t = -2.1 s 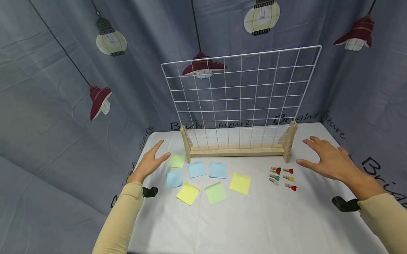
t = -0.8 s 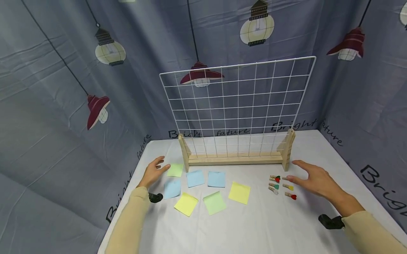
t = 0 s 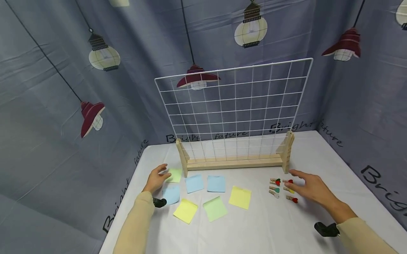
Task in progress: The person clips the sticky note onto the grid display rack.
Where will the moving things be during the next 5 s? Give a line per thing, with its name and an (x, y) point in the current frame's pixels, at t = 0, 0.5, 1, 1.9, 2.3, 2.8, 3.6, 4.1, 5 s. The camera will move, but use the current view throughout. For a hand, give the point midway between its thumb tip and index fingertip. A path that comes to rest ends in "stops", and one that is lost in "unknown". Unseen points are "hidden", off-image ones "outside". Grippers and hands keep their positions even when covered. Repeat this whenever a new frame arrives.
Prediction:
green sticky note: (174, 176) (174, 176) (174, 176) (176, 177) (175, 175) (174, 175) (184, 172) (188, 171) (192, 166)
left hand: (174, 169) (173, 169) (174, 170) (174, 172) (172, 169) (171, 168) (181, 164) (185, 163) (189, 158)

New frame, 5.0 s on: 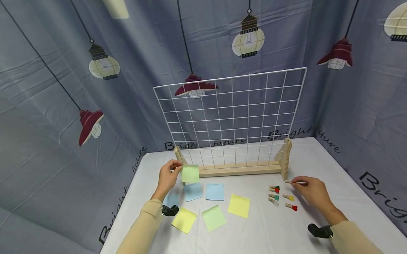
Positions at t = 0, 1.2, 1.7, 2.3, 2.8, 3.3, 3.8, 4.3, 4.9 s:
green sticky note: (190, 174) (198, 165) (197, 161) (199, 153) (199, 148) (198, 144) (200, 138) (199, 136) (200, 133)
wooden clip with red heart: (290, 182) (276, 162) (259, 152) (237, 141) (222, 136) (214, 131) (208, 125) (203, 122) (201, 120)
left hand: (187, 165) (194, 156) (194, 152) (195, 144) (194, 139) (194, 136) (196, 130) (195, 128) (195, 125)
right hand: (298, 185) (281, 161) (266, 151) (244, 140) (228, 135) (219, 130) (214, 124) (208, 120) (205, 117)

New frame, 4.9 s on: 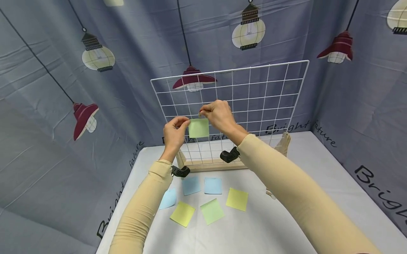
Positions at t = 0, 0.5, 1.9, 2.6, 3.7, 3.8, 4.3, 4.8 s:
left hand: (194, 120) (194, 118) (194, 118) (194, 121) (193, 126) (194, 127) (190, 135) (189, 143)
right hand: (204, 112) (201, 111) (201, 112) (201, 110) (211, 118) (213, 119) (228, 128) (244, 137)

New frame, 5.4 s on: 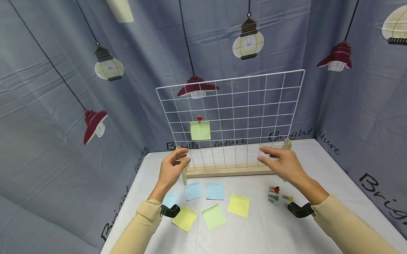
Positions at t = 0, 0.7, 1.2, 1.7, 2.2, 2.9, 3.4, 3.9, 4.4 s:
blue sticky note: (170, 202) (170, 202) (170, 202) (170, 202) (170, 202) (170, 202) (170, 204) (166, 196) (171, 188)
left hand: (194, 155) (190, 165) (177, 174) (172, 182) (169, 189) (172, 196) (170, 199) (164, 190) (169, 180)
right hand: (265, 154) (280, 160) (285, 165) (290, 168) (292, 171) (293, 174) (295, 175) (296, 177) (298, 180)

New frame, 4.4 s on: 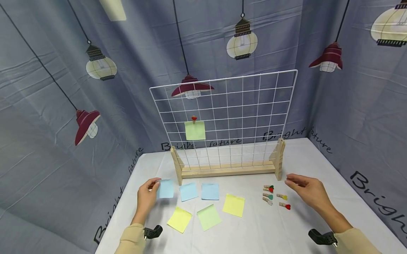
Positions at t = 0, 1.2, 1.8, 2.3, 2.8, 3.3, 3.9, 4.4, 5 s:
blue sticky note: (165, 188) (184, 181) (188, 181) (190, 182) (192, 181) (195, 179) (199, 177) (203, 175) (210, 174)
wooden clip with yellow heart: (282, 196) (282, 196) (282, 196) (282, 196) (282, 196) (284, 188) (279, 176) (273, 166) (262, 162)
left hand: (164, 181) (183, 174) (187, 174) (189, 175) (191, 173) (194, 171) (198, 168) (203, 166) (210, 166)
right hand: (291, 179) (295, 190) (293, 196) (291, 196) (291, 195) (292, 188) (286, 176) (280, 167) (269, 160)

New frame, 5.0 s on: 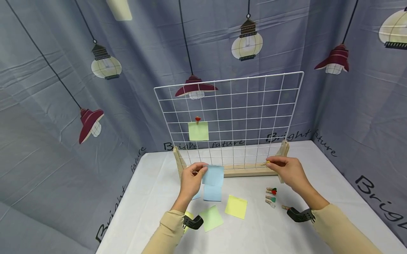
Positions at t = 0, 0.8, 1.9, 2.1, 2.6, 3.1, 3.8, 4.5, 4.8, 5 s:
blue sticky note: (213, 175) (218, 175) (220, 166) (220, 162) (222, 149) (223, 139) (224, 133) stops
wooden clip with yellow heart: (266, 164) (256, 158) (248, 147) (245, 144) (239, 134) (237, 126) (232, 120) stops
left hand: (213, 167) (218, 166) (219, 157) (219, 154) (220, 141) (221, 131) (221, 125) stops
right hand: (272, 162) (264, 158) (255, 147) (252, 144) (247, 134) (246, 126) (240, 119) (237, 118) stops

